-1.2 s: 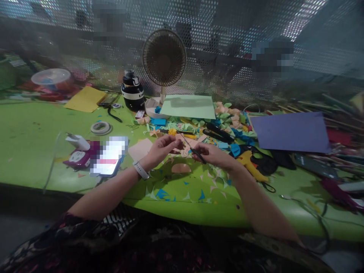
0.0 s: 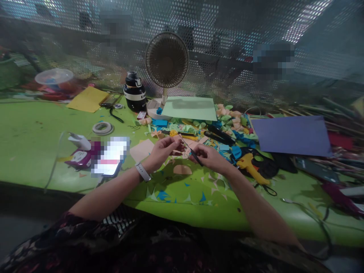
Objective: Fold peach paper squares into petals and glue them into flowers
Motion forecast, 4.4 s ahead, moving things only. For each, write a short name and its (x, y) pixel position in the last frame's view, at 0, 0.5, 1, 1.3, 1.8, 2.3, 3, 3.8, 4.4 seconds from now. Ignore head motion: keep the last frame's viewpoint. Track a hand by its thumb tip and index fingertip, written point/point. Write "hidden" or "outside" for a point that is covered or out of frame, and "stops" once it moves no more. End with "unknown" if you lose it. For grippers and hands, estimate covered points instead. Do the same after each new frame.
black-handled scissors: (193, 152) (193, 153) (194, 153) (193, 153) (193, 153) (194, 152) (193, 151) (217, 140) (219, 150)
left hand: (183, 140)/(180, 146) (183, 139)/(180, 145) (182, 139)/(179, 144) (181, 139)/(179, 143) (181, 139)/(178, 143) (180, 140)/(177, 142) (181, 141)/(178, 144) (174, 137)/(176, 141) (177, 140)/(179, 141)
right hand: (187, 158)/(194, 157) (186, 158)/(195, 158) (187, 158)/(196, 159) (187, 157)/(197, 158) (187, 157)/(198, 158) (188, 157)/(198, 157) (190, 157)/(197, 156) (215, 145)/(221, 147) (219, 152)/(225, 153)

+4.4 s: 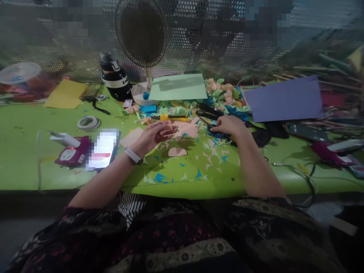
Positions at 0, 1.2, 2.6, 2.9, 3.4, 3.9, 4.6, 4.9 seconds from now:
black-handled scissors: (212, 127) (219, 128) (219, 128) (219, 128) (219, 128) (214, 126) (209, 123) (209, 127)
rounded peach paper petal: (177, 152) (177, 152) (180, 145) stops
left hand: (167, 123)/(169, 124) (172, 133)/(170, 135) (175, 138)/(170, 140) (176, 138)/(171, 140) (175, 138)/(171, 140) (177, 128)/(176, 137) (173, 131)/(170, 132) (173, 129)/(168, 130)
right hand: (212, 130)/(218, 130) (182, 156)/(186, 156) (197, 121)/(195, 124) (195, 122)/(195, 124) (197, 122)/(195, 124) (193, 121)/(188, 120) (209, 125)/(212, 123) (213, 132)/(216, 130)

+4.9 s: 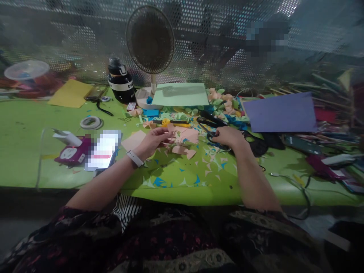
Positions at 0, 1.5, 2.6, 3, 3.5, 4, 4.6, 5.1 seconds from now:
black-handled scissors: (210, 134) (185, 137) (184, 139) stops
small folded peach paper piece: (171, 130) (164, 118) (167, 120) (167, 120) (167, 119) (167, 122) (169, 124) (169, 125)
left hand: (175, 134)/(170, 135) (168, 123)/(163, 126) (171, 127)/(166, 129) (170, 127)/(166, 129) (170, 126)/(165, 129) (166, 122)/(163, 126) (169, 123)/(165, 128) (166, 122)/(163, 124)
right hand: (213, 139)/(216, 137) (180, 143)/(188, 142) (178, 147)/(186, 144) (178, 147)/(186, 145) (178, 146)/(188, 145) (177, 145)/(186, 145) stops

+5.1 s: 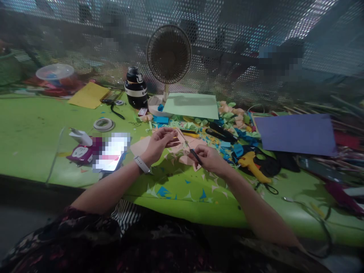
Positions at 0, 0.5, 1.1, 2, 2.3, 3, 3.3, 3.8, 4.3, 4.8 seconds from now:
black-handled scissors: (192, 151) (191, 153) (190, 152) (220, 145) (217, 140) (222, 148) (222, 148) (222, 148) (222, 148) hidden
small folded peach paper piece: (179, 135) (178, 138) (179, 138) (177, 139) (180, 142) (175, 144) (176, 145) hidden hidden hidden
rounded peach paper petal: (186, 160) (186, 160) (186, 160) (186, 160) (186, 160) (186, 160) (186, 160) (190, 161) (189, 156) (190, 154)
left hand: (177, 132)/(173, 133) (178, 136)/(177, 134) (177, 137)/(177, 135) (176, 136)/(176, 132) (179, 141)/(180, 138) (176, 142)/(176, 138) (174, 144)/(175, 142) (188, 162)/(181, 158) (189, 158)/(185, 156) (191, 156)/(191, 154)
right hand: (185, 155)/(195, 158) (183, 156)/(193, 159) (183, 156)/(192, 159) (219, 147)/(224, 149) (215, 142)/(217, 145) (193, 173)/(195, 175) (197, 167)/(199, 163) (197, 162)/(205, 162) (191, 159)/(197, 158) (195, 152)/(199, 155)

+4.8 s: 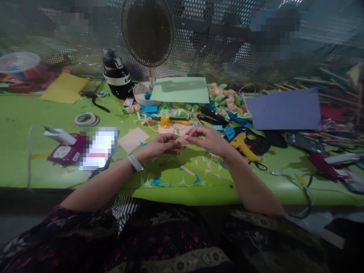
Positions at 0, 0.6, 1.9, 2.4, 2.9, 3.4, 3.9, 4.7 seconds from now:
rounded peach paper petal: (181, 141) (182, 135) (182, 134) (183, 134) (181, 138) (180, 140) stops
left hand: (182, 143)/(183, 142) (182, 142)/(178, 136) (179, 135)/(180, 134) (179, 136)/(180, 135) (179, 138)/(181, 138) (179, 141)/(182, 140) (180, 140)/(182, 140) (180, 143)/(182, 135)
right hand: (185, 138)/(190, 141) (186, 135)/(188, 137) (184, 135)/(186, 126) (189, 128)/(193, 130) (183, 138)/(188, 139) (183, 140)/(188, 141) stops

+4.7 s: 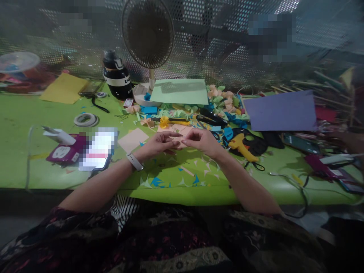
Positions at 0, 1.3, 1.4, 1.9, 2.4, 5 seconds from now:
black stapler: (212, 118) (212, 118) (212, 118) (207, 113) (190, 152) (188, 153)
rounded peach paper petal: (178, 141) (180, 139) (177, 138) (173, 135) (172, 138) (174, 144)
left hand: (180, 143)/(181, 136) (177, 141)/(173, 142) (177, 141)/(172, 141) (173, 138)/(168, 136) (173, 140)/(170, 141) (181, 152)/(175, 150)
right hand: (181, 142)/(186, 142) (186, 141)/(187, 139) (196, 127)/(196, 126) (210, 118)/(212, 111) (198, 154)/(198, 150) (171, 135)/(173, 137)

